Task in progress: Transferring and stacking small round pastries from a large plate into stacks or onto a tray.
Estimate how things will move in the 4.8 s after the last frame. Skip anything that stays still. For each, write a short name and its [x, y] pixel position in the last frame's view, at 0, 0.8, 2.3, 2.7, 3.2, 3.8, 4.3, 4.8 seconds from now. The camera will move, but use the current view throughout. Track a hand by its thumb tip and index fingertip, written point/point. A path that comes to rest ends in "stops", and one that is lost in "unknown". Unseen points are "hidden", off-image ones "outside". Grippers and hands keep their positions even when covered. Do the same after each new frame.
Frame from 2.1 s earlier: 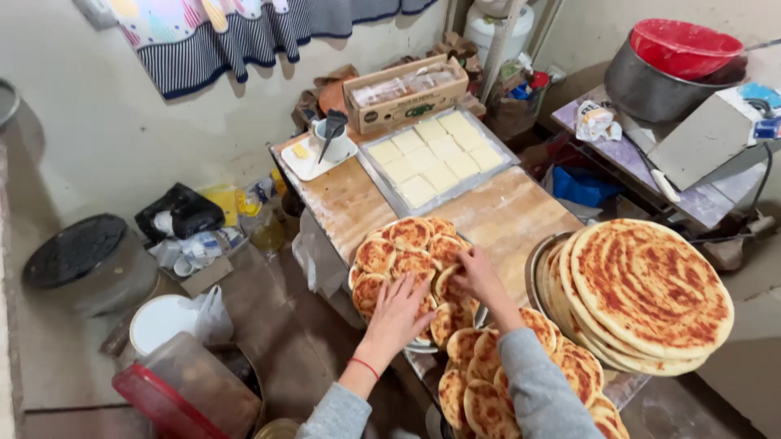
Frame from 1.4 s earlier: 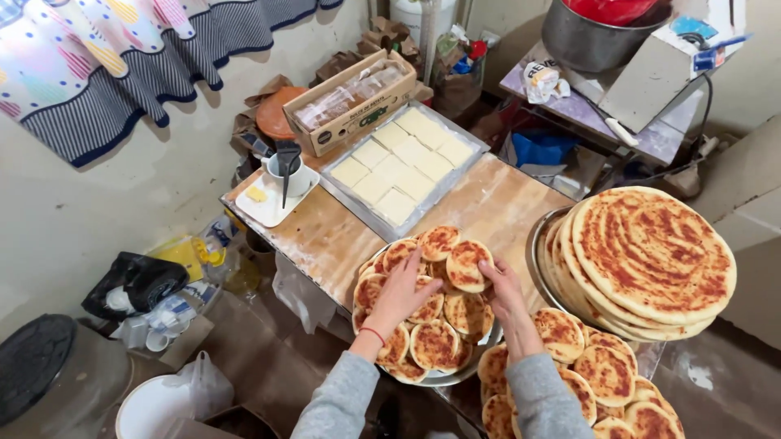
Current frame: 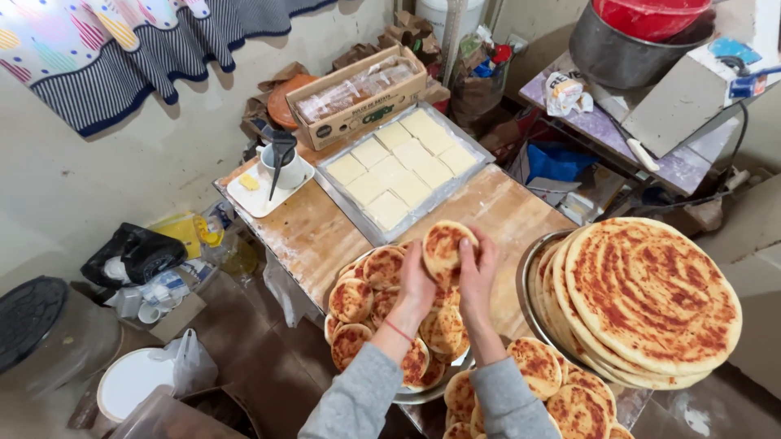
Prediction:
small round pastry with red sauce: [447, 248] [471, 246] hidden hidden hidden hidden hidden hidden
small round pastry with red sauce: hidden [421, 280] [476, 247] [469, 245] [469, 245] [469, 245] hidden hidden
small round pastry with red sauce: hidden hidden [436, 280] [430, 274] [418, 267] [434, 269] [472, 248] [473, 241]
left hand: [412, 241]/[426, 234] [411, 312]/[404, 269] [422, 287]/[411, 255] [388, 273]/[370, 252] [403, 281]/[391, 265] [415, 284]/[406, 282] [412, 291]/[403, 286] [381, 288]/[367, 250]
right hand: [466, 241]/[470, 231] [415, 292]/[415, 264] [490, 235]/[496, 230] [416, 242]/[422, 230] [409, 257]/[414, 250] [442, 254]/[448, 250] [494, 245]/[502, 248] [403, 301]/[404, 268]

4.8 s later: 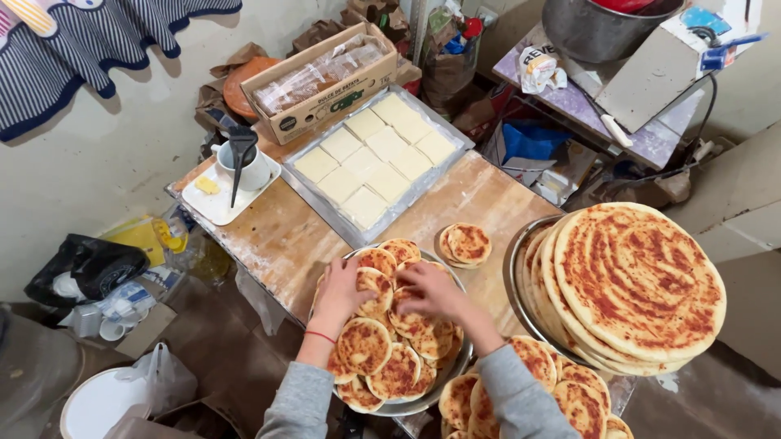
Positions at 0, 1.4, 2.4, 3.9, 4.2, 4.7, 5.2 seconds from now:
small round pastry with red sauce: [411, 313] [471, 237] [475, 242] hidden hidden hidden hidden
small round pastry with red sauce: [372, 293] [372, 257] [419, 254] [476, 245] [476, 245] hidden hidden
small round pastry with red sauce: hidden [416, 288] [416, 288] [430, 292] [448, 288] [470, 256] [500, 244]
bunch of small round pastries: hidden hidden hidden [379, 276] [378, 272] [401, 309] [397, 275]
left hand: [374, 297]/[356, 257] [357, 246]/[353, 244] [398, 244]/[400, 237] [374, 263]/[376, 263] [371, 262]/[373, 259] [400, 297]/[401, 296] [396, 268]/[403, 259]
right hand: [399, 311]/[397, 275] [432, 250]/[438, 231] [472, 236]/[477, 225] [437, 278]/[433, 260] [459, 275]/[462, 259] [490, 245]/[498, 224] [522, 251]/[537, 245]

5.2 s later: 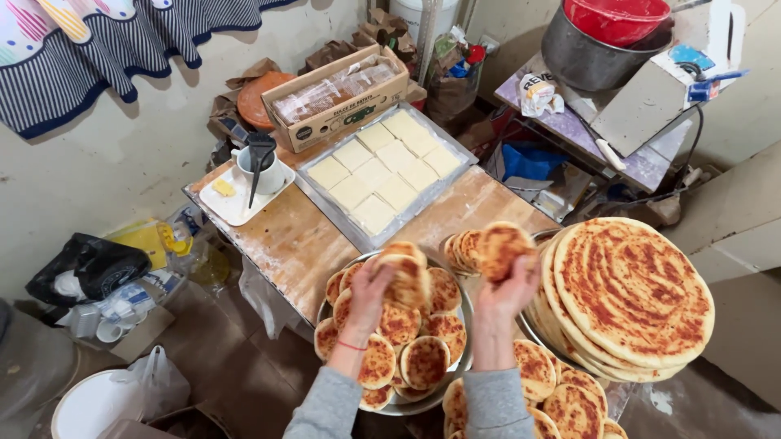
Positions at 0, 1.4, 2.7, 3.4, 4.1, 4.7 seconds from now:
small round pastry with red sauce: [503, 250] [483, 249] stops
bunch of small round pastries: [405, 274] [363, 267] [365, 293] [384, 271] [391, 271] [400, 259]
small round pastry with red sauce: hidden [407, 259] [443, 271] [415, 255] hidden hidden
left hand: [405, 268]/[412, 260] [356, 265]/[356, 249] [364, 296]/[366, 275] [370, 277]/[357, 236] [360, 256]/[379, 236] [374, 248]/[387, 238]
right hand: [524, 258]/[538, 252] [390, 270]/[407, 240] [456, 267]/[464, 260] [434, 266]/[434, 247] [432, 276]/[414, 245] [496, 268]/[505, 273]

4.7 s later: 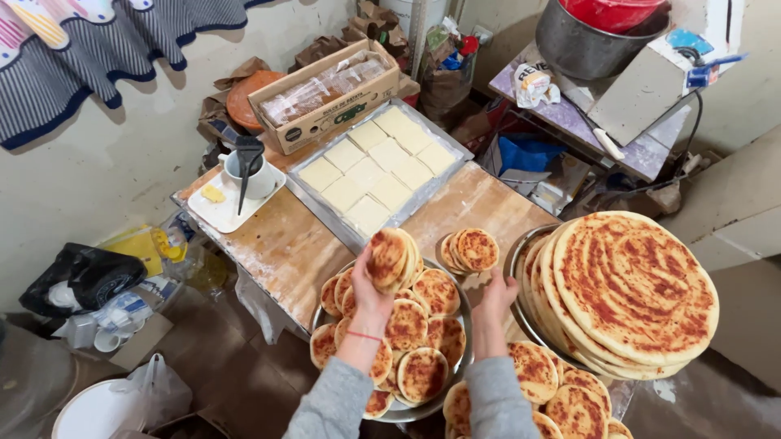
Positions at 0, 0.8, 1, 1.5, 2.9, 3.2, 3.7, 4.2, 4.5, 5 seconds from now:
small round pastry with red sauce: [477, 250] [505, 213] [494, 209] stops
bunch of small round pastries: [392, 260] [447, 240] [455, 252] [446, 244] stops
small round pastry with red sauce: hidden hidden [402, 292] [407, 282] [446, 236] [448, 233] [448, 233] hidden hidden hidden
small round pastry with red sauce: hidden hidden hidden hidden [399, 275] [394, 278] [433, 287] [455, 237] [450, 246] [450, 246]
left hand: [365, 250]/[379, 239] [434, 223]/[434, 216] [449, 234]/[448, 228] [412, 267]/[409, 247] [383, 289]/[374, 261] [385, 300]/[366, 276] [388, 307]/[373, 282] [375, 313]/[364, 286] [375, 325]/[365, 278] [378, 298]/[372, 289]
right hand: [491, 265]/[501, 269] [503, 235]/[507, 243] [488, 251]/[489, 256] [433, 283]/[431, 266] [467, 245]/[475, 233] [384, 270]/[372, 256] [427, 264]/[432, 261] [472, 243]/[484, 230] [397, 325]/[396, 299] [397, 327]/[396, 319]

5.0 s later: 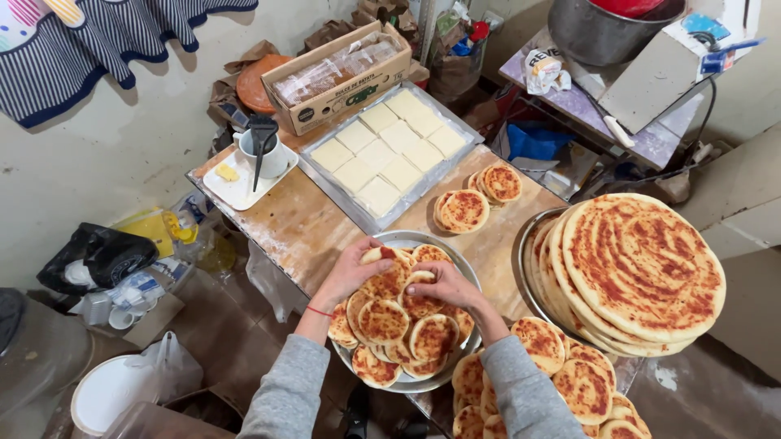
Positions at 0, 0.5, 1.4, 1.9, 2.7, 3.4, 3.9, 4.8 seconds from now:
bunch of small round pastries: [383, 273] [381, 271] [351, 248] [376, 299] [377, 274] [394, 281] [385, 272] [494, 264]
small round pastry with red sauce: [422, 294] [425, 289] [427, 276] [436, 278] [433, 271] [446, 258] [473, 249] hidden
left hand: [392, 265]/[386, 257] [380, 256]/[377, 249] [336, 237]/[331, 234] [383, 279]/[391, 256] [370, 261]/[374, 253] [383, 271]/[386, 248] [376, 263]/[380, 252] [484, 243]/[476, 236]
right hand: [409, 293]/[408, 286] [409, 284]/[404, 275] [421, 265]/[418, 257] [429, 268]/[426, 261] [439, 255]/[437, 247] [460, 243]/[459, 235] [489, 238]/[492, 232] [507, 261]/[517, 253]

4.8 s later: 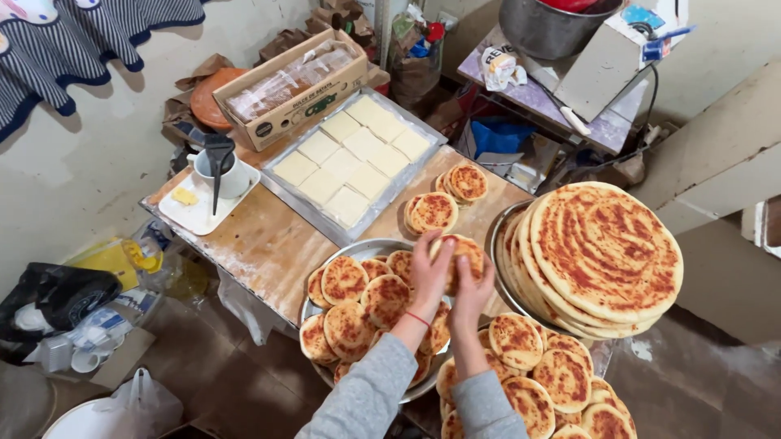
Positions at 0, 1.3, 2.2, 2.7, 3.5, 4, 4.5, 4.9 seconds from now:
bunch of small round pastries: [458, 260] [441, 254] stops
small round pastry with red sauce: hidden [414, 321] [415, 314] [455, 261] [458, 253] [458, 253] hidden hidden
small round pastry with red sauce: hidden hidden hidden [406, 305] [392, 314] [422, 291] [461, 258] [456, 249]
small round pastry with red sauce: hidden [377, 293] [379, 288] [366, 282] [358, 279] [363, 269] stops
left hand: [446, 240]/[438, 234] [371, 328]/[352, 283] [389, 313]/[392, 274] [387, 301]/[375, 260] [356, 271]/[339, 259] [353, 259]/[340, 263] [351, 268]/[341, 271] [358, 276]/[348, 268]
right hand: [470, 255]/[479, 247] [380, 283]/[390, 266] [401, 305]/[408, 291] [459, 245]/[460, 242] [379, 306]/[389, 302] [415, 281]/[419, 276] [478, 245]/[483, 245] [447, 252]/[459, 235]

